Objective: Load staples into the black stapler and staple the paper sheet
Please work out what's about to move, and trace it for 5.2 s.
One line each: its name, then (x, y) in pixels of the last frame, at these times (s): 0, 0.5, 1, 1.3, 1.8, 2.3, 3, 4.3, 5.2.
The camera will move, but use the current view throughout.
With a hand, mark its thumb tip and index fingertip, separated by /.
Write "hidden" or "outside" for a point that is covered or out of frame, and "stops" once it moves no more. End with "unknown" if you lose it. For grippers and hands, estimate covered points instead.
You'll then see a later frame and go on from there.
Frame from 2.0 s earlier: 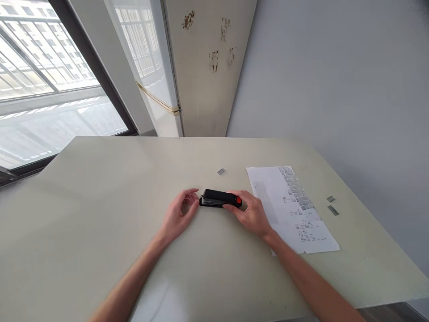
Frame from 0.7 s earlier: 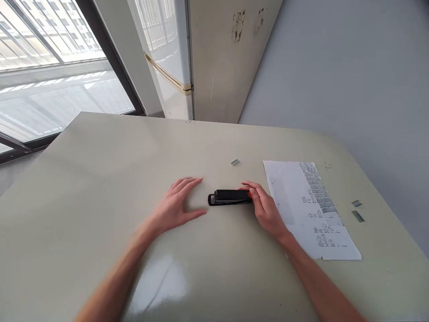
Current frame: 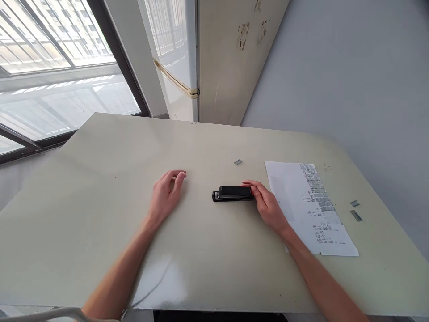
black stapler with orange button: (233, 193) (235, 193) (236, 197) (212, 210) (221, 202) (230, 197) (224, 177) (205, 158) (205, 158)
short staple strip: hidden hidden hidden hidden (183, 191) (184, 191) hidden (260, 183) (345, 203)
left hand: (183, 174)/(186, 177) (183, 174)/(187, 178) (183, 172)/(199, 178) (186, 177)/(203, 182) (188, 180)/(194, 184) (204, 195)/(199, 174) (194, 186)/(197, 180) (193, 177)/(213, 186) (200, 177)/(210, 183)
right hand: (254, 188)/(243, 184) (249, 191)/(241, 187) (246, 205)/(242, 199) (227, 219)/(211, 223) (238, 212)/(224, 214) (243, 204)/(239, 201) (226, 182)/(232, 176) (257, 190)/(258, 181) (347, 208)/(344, 197)

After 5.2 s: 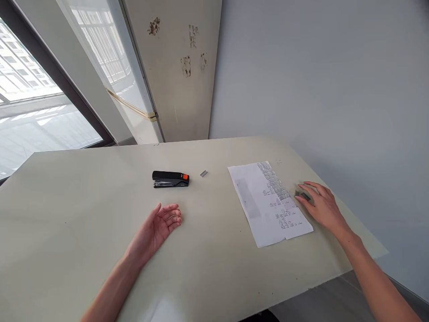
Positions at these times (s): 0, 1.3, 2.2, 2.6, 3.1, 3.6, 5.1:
black stapler with orange button: (171, 179) (171, 179) (226, 217) (233, 220) (233, 217) stops
printed paper sheet: (267, 202) (187, 270) (167, 257) (170, 252) stops
medium staple strip: (204, 174) (204, 174) (204, 174) (205, 177) (196, 194) hidden (186, 223)
left hand: (166, 203)/(177, 207) (185, 260)/(192, 235) (178, 238)/(184, 220) (207, 179)/(205, 174) (197, 186)/(203, 190) (222, 226)/(218, 219) (182, 221)/(189, 215)
right hand: (300, 197)/(298, 188) (193, 202)/(186, 189) (228, 221)/(223, 211) (234, 223)/(227, 213) (246, 200)/(237, 200) (246, 201)/(238, 200) (237, 215)/(235, 213)

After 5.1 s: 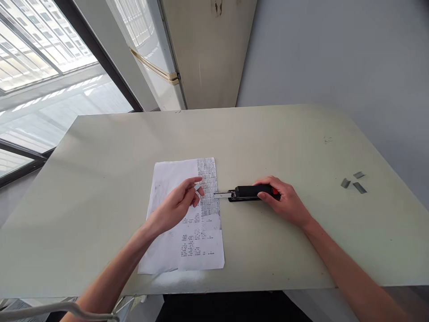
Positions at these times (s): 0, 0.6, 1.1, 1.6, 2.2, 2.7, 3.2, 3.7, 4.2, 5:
black stapler with orange button: (254, 192) (254, 193) (254, 193) (255, 192) (254, 191) (255, 192) (255, 192) (250, 201) (244, 218) (242, 222)
printed paper sheet: (184, 215) (184, 215) (184, 215) (184, 215) (184, 215) (184, 215) (184, 215) (185, 217) (181, 232) (196, 218)
medium staple strip: (199, 191) (180, 185) (206, 195) (222, 194) (224, 194) hidden hidden hidden hidden hidden
left hand: (195, 189)/(203, 184) (184, 187)/(188, 181) (209, 200)/(213, 186) (224, 200)/(228, 190) (226, 201)/(228, 192) (221, 199)/(221, 197) (239, 192)/(230, 190) (189, 288)/(191, 233) (176, 296)/(185, 269) (213, 281)/(216, 243)
right hand: (256, 192)/(254, 190) (257, 193)/(254, 190) (257, 192)/(254, 190) (256, 191)/(253, 189) (256, 192)/(253, 190) (257, 189)/(253, 188) (258, 191)/(252, 190) (258, 197)/(254, 198) (255, 208)/(250, 211) (246, 199)/(241, 201)

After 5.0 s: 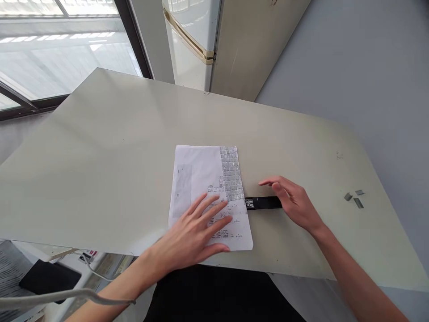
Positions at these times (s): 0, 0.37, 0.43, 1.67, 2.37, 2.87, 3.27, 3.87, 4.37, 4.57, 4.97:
black stapler with orange button: (267, 203) (262, 204) (261, 204) (259, 203) (258, 205) (269, 202) (264, 203) (291, 194) (312, 186) (300, 176) (242, 158)
printed paper sheet: (209, 197) (211, 196) (212, 197) (213, 197) (214, 198) (213, 198) (208, 198) (225, 195) (304, 184) (306, 188) (306, 188)
left hand: (228, 251)/(234, 219) (238, 243)/(254, 212) (239, 244)/(254, 213) (241, 244)/(252, 214) (242, 243)/(252, 213) (242, 241)/(252, 212) (226, 233)/(241, 207) (205, 213)/(214, 178) (296, 194)/(294, 172) (275, 163)/(279, 160) (220, 149)/(221, 150)
right hand: (272, 185)/(261, 188) (248, 181)/(237, 177) (247, 181)/(236, 178) (246, 178)/(237, 174) (240, 181)/(234, 174) (233, 183)/(230, 168) (261, 208)/(253, 186) (297, 202)/(300, 202) (322, 195)/(321, 195) (309, 184)/(308, 185) (249, 162)/(250, 160)

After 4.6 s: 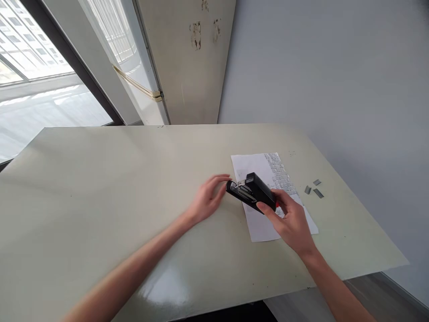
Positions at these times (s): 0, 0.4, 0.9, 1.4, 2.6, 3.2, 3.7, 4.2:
black stapler with orange button: (253, 194) (202, 188) (197, 190) (198, 189) (185, 191) (180, 160) (173, 152) (173, 152)
medium staple strip: hidden hidden hidden hidden (145, 197) (145, 199) (158, 206) (293, 181)
left hand: (227, 187)/(234, 182) (172, 188)/(178, 187) (169, 193)/(177, 184) (140, 180)/(147, 176) (152, 192)/(158, 177) (141, 186)/(153, 180) (149, 186)/(171, 184) (160, 186)/(172, 184)
right hand: (259, 202)/(263, 201) (204, 193)/(208, 188) (211, 182)/(204, 183) (201, 194)/(201, 187) (196, 198)/(178, 199) (176, 163)/(182, 158) (156, 209)/(149, 206) (292, 184)/(292, 182)

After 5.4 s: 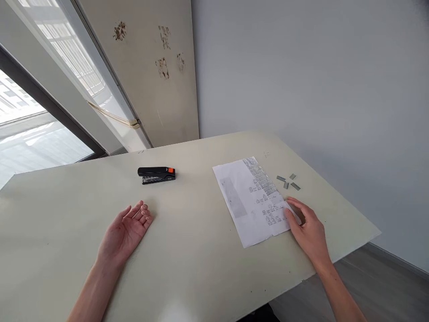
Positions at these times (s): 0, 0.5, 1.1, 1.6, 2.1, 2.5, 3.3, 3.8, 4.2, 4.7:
printed paper sheet: (253, 200) (252, 201) (251, 202) (229, 225) (158, 290) (154, 279) (161, 282) (163, 284) (163, 282) (159, 278)
long staple strip: (295, 186) (295, 186) (295, 186) (295, 186) (295, 186) (285, 185) hidden hidden hidden hidden
left hand: (134, 210)/(137, 202) (135, 211)/(138, 203) (136, 212)/(140, 205) (146, 209)/(156, 210) (192, 239)/(171, 213) (188, 237)/(188, 208) (196, 251)/(188, 212) (178, 232)/(186, 211) (141, 234)/(143, 211) (132, 232)/(135, 216)
right hand: (287, 212)/(287, 201) (274, 215)/(277, 196) (259, 205)/(260, 184) (238, 227)/(241, 202) (279, 201)/(295, 184) (270, 181)/(284, 168) (188, 175)/(182, 170) (184, 171)/(179, 170) (211, 190)/(207, 183) (217, 193)/(212, 190)

